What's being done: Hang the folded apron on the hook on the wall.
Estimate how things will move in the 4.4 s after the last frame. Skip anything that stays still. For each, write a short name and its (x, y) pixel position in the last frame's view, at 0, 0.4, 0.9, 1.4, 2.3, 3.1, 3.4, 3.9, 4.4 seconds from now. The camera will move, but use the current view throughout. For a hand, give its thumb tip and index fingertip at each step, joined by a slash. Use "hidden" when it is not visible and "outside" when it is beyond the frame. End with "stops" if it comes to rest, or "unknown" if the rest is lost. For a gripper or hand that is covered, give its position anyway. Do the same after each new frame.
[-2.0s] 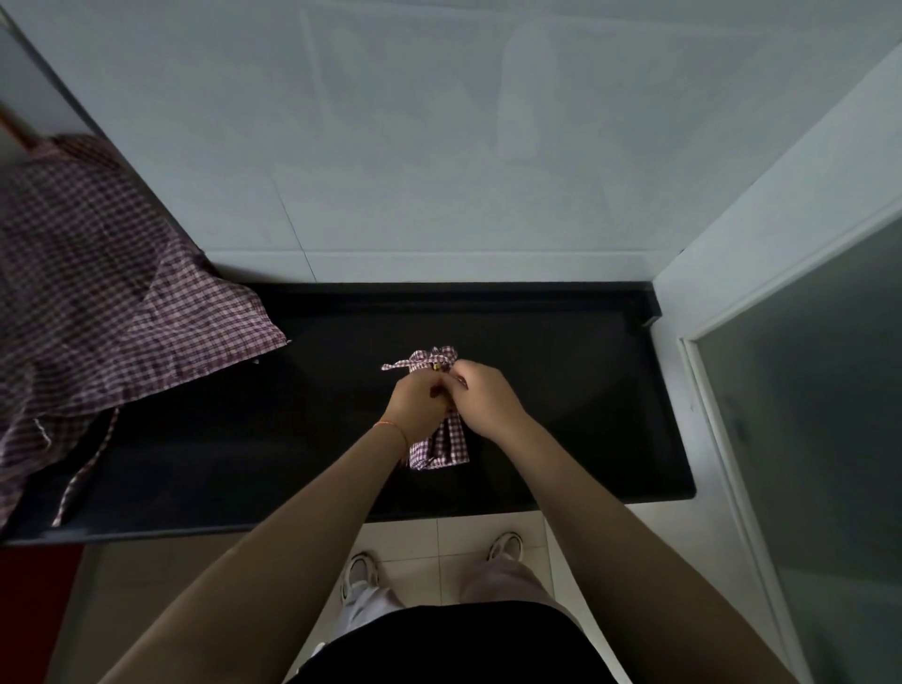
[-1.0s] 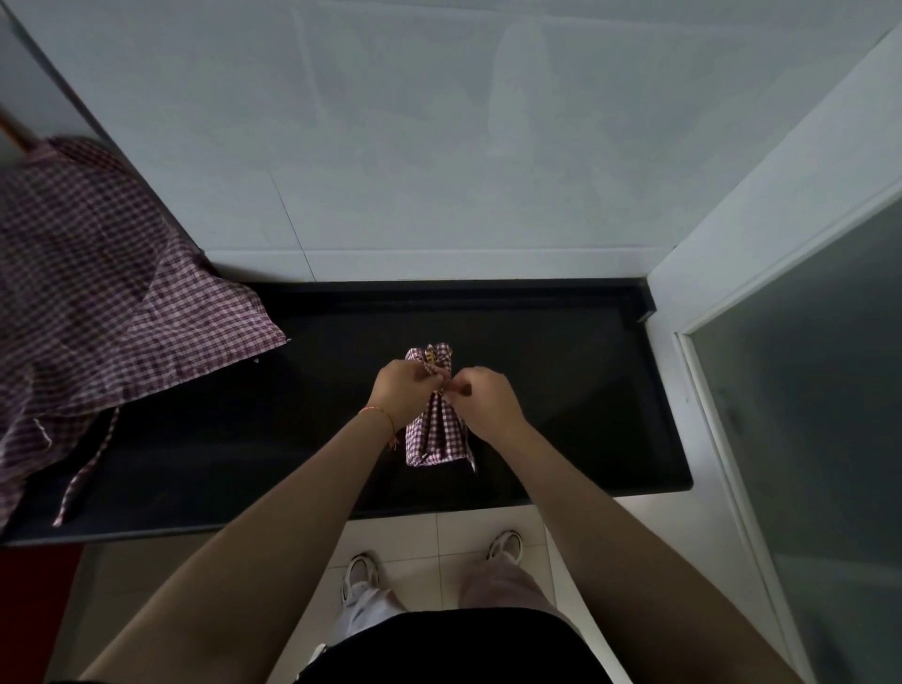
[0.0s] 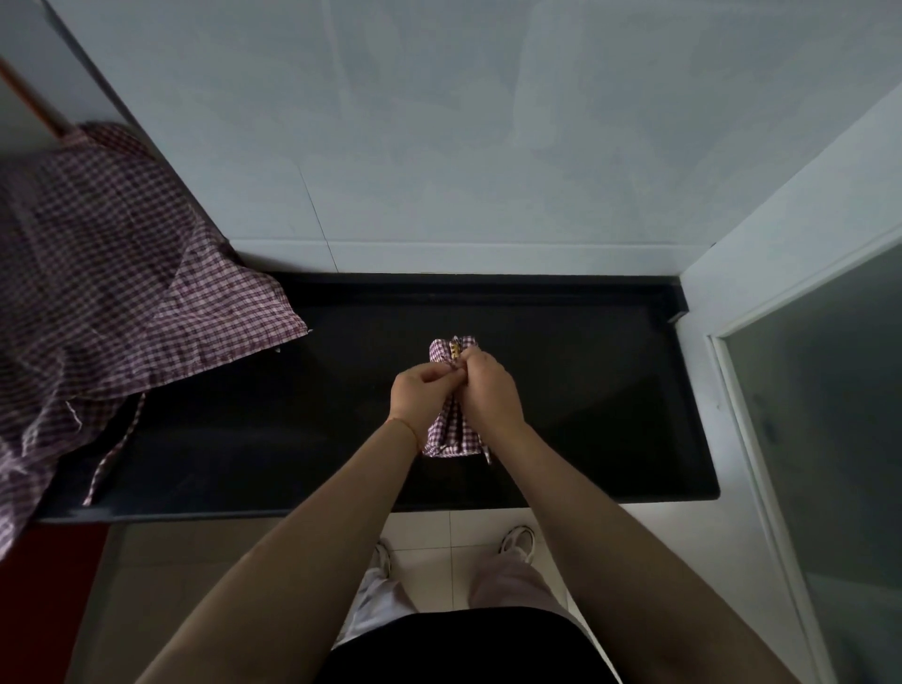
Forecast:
left hand: (464, 375)/(467, 380) (456, 379)/(462, 381) (442, 378)/(448, 378) (440, 375)/(440, 376) (444, 387)/(446, 386) (432, 389)/(438, 390) (442, 388)/(446, 390) (440, 383)/(440, 383) (461, 378)/(471, 385)
right hand: (458, 367)/(458, 370) (471, 381)/(469, 377) (507, 360)/(494, 361) (501, 362)/(480, 360) (459, 383)/(459, 379) (490, 385)/(490, 382) (476, 393)/(477, 391) (477, 388)/(474, 386) (462, 373)/(467, 382)

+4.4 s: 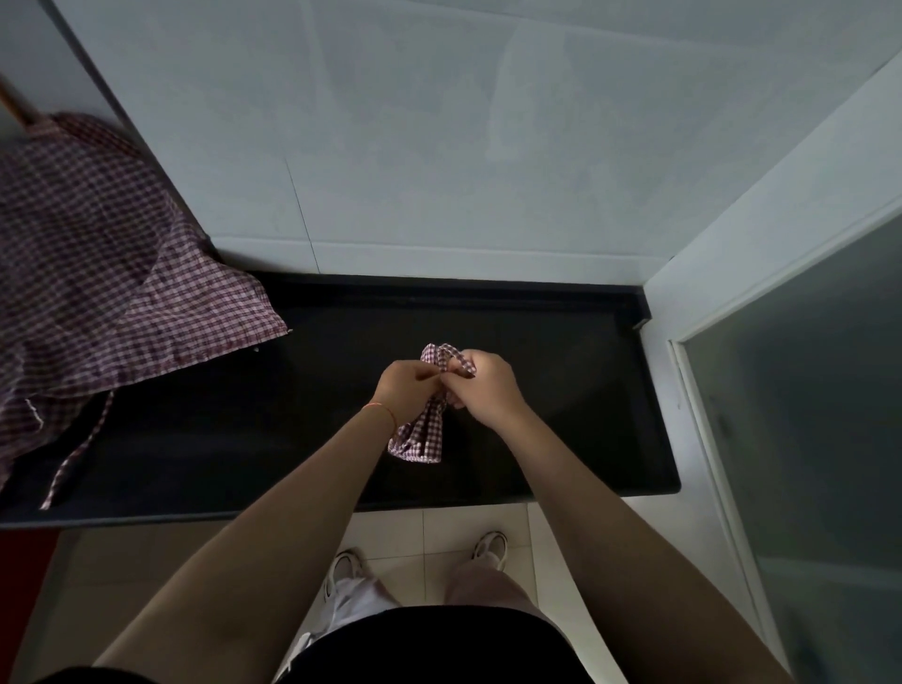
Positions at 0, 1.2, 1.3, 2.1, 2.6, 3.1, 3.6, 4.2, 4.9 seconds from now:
left hand: (442, 376)/(451, 382) (442, 376)/(436, 392) (444, 378)/(440, 390) (441, 387)/(443, 385) (435, 380)/(444, 386) (429, 382)/(432, 383) (434, 389)/(430, 391) (406, 381)/(405, 386) (425, 389)/(415, 382)
right hand: (443, 370)/(447, 379) (462, 384)/(463, 382) (457, 382)/(458, 377) (450, 378)/(444, 382) (448, 381)/(443, 386) (447, 392)/(439, 389) (454, 391)/(449, 389) (474, 384)/(474, 387) (451, 390)/(450, 391)

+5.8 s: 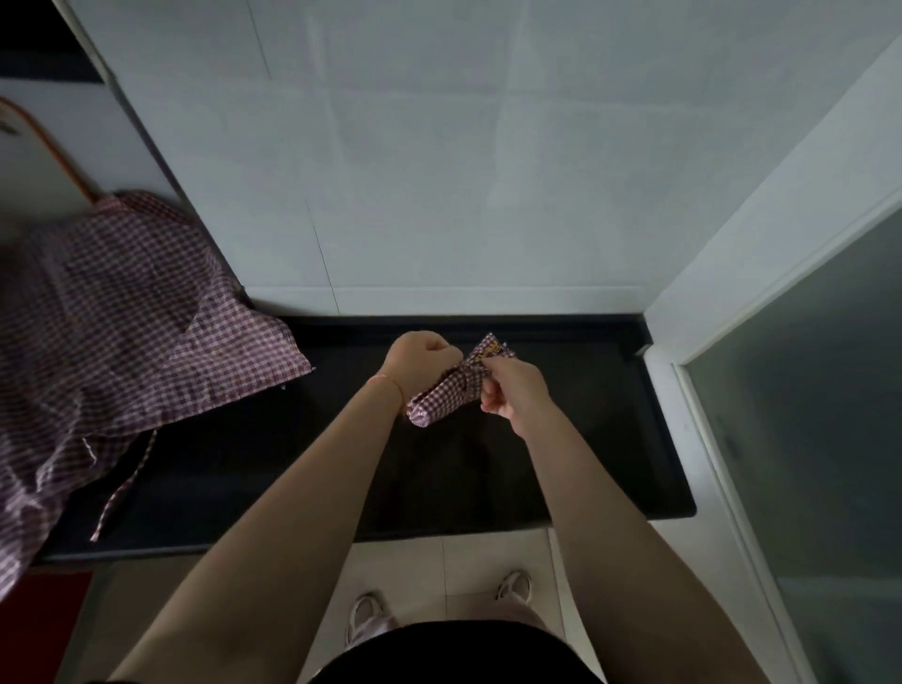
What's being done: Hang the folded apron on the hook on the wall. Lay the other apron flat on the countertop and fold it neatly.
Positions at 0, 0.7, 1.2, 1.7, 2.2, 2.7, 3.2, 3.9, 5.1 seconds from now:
rolled-up checkered apron: (459, 384) outside outside outside outside outside outside stops
large purple checkered apron: (127, 346) (127, 346) (127, 346) (127, 346) (127, 346) (127, 346) (127, 346) outside (253, 438)
left hand: (455, 351)/(452, 368) outside outside unknown
right hand: (482, 369)/(478, 376) outside outside outside outside outside (404, 182)/(410, 201) (236, 346)/(245, 335) (480, 339)/(507, 324)

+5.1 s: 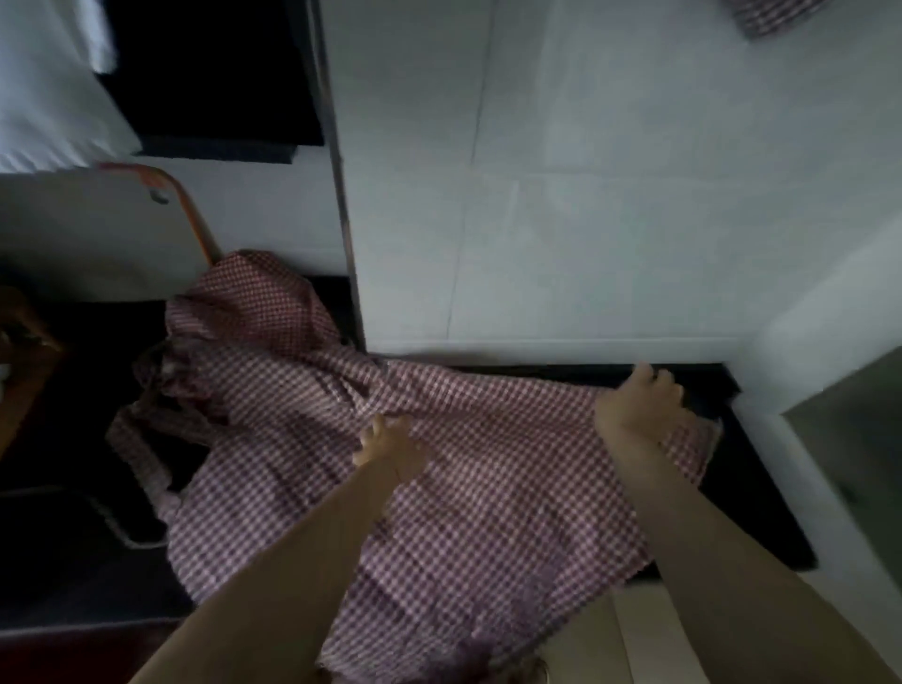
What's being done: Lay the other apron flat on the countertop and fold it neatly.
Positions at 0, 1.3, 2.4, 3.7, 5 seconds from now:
large purple checkered apron: (437, 494) (640, 466) (833, 477) (617, 494) (604, 501)
left hand: (425, 447)/(409, 417) (631, 413)/(618, 413) (661, 350)/(655, 360) (567, 507)/(540, 470) (547, 475)/(548, 455)
right hand: (617, 394)/(639, 380) (633, 412)/(635, 405) (703, 340)/(710, 347) (672, 397)/(669, 392) (690, 490)/(693, 502)

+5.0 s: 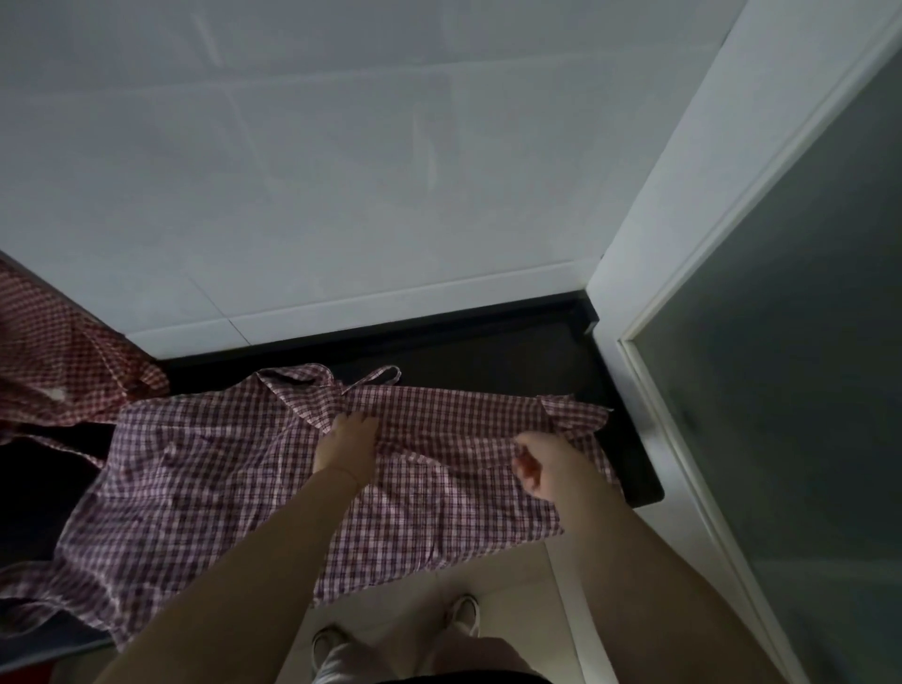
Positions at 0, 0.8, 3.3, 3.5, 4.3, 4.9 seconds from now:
large purple checkered apron: (345, 494) (369, 304) (415, 464) (407, 473) (352, 481) (356, 458)
left hand: (364, 449)/(371, 425) (190, 186)/(195, 151) (393, 520)/(396, 526) (369, 554)/(358, 565) (352, 450)/(324, 440) (427, 344)/(426, 340)
right hand: (517, 442)/(516, 455) (542, 99)/(507, 96) unknown

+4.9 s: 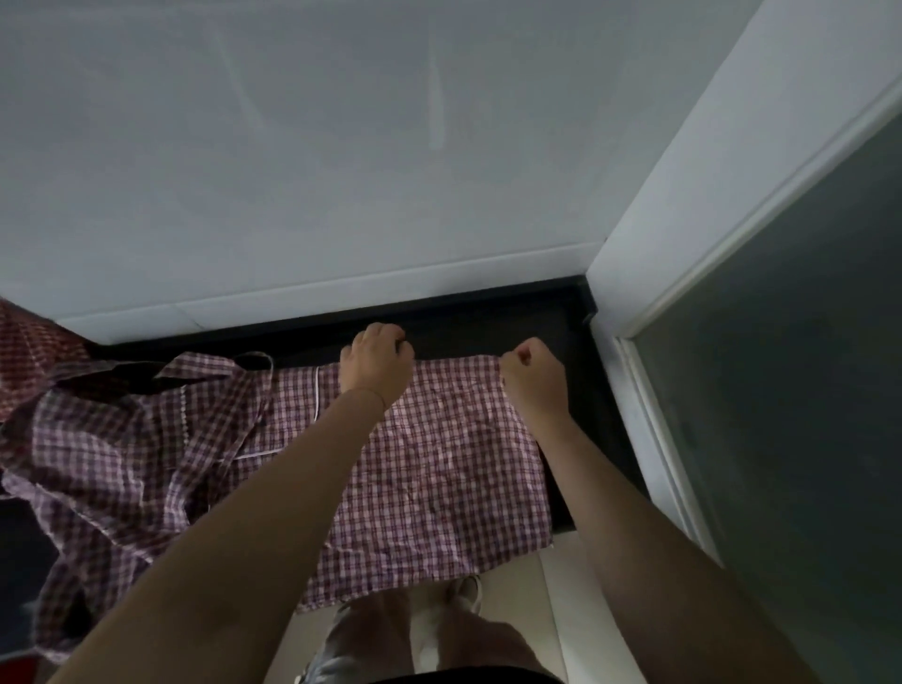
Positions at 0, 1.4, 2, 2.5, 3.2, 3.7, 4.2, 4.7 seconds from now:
large purple checkered apron: (317, 465) (341, 471) (326, 440) (388, 453) (361, 454) (310, 456) (324, 455) (311, 471)
left hand: (401, 339)/(402, 332) (381, 365)/(380, 374) (427, 400)/(381, 361) (350, 421)/(334, 383) (184, 444)/(170, 397) (15, 414)/outside (132, 442)/(122, 406) (125, 480)/(134, 476)
right hand: (510, 358)/(507, 367) (538, 342)/(535, 348) (516, 388)/(554, 382) (437, 413)/(430, 371) (255, 446)/(240, 421) (264, 420)/(269, 437) (263, 407)/(279, 397) (192, 479)/(215, 477)

